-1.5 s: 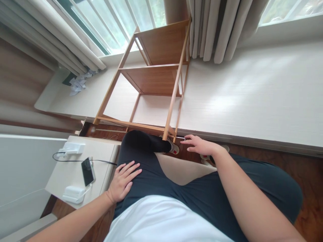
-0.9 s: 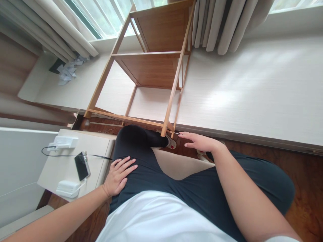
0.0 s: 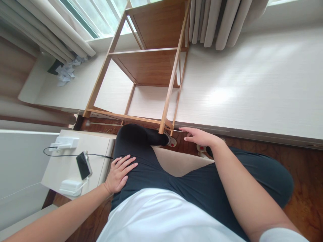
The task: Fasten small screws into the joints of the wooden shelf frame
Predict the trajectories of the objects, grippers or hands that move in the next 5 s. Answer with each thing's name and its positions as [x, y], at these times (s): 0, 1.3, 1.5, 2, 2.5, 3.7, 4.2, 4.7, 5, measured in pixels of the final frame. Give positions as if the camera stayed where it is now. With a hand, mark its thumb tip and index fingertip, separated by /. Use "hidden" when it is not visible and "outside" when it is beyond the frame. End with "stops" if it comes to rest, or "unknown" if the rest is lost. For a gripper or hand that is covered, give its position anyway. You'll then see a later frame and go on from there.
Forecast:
right hand: [184, 139]/[178, 128] [183, 140]/[180, 129] [183, 141]/[180, 130] [183, 141]/[179, 131] [181, 135]/[179, 135] [180, 135]/[181, 140] [182, 137]/[180, 141] [180, 136]/[180, 140] [182, 138]/[182, 139]

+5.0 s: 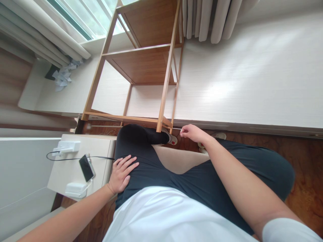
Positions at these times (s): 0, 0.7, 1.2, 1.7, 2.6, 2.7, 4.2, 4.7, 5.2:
right hand: [182, 135]/[182, 137] [182, 133]/[180, 130] [181, 135]/[179, 131] [181, 134]/[179, 133] [179, 130]/[180, 134] [180, 129]/[181, 134] [181, 128]/[182, 131] stops

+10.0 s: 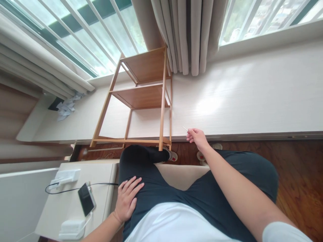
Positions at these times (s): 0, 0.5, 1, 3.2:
wooden shelf frame: [140, 99] [140, 99] [140, 99] [153, 119]
small metal hex key: [186, 129] [198, 123] [197, 121] hidden
right hand: [187, 128]/[188, 133] [198, 125]/[198, 127] [196, 138]/[196, 138] [209, 120]/[208, 121]

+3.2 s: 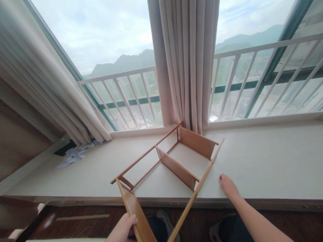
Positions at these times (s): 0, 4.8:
wooden shelf frame: [171, 173] [167, 158]
right hand: [220, 179]/[220, 180] outside

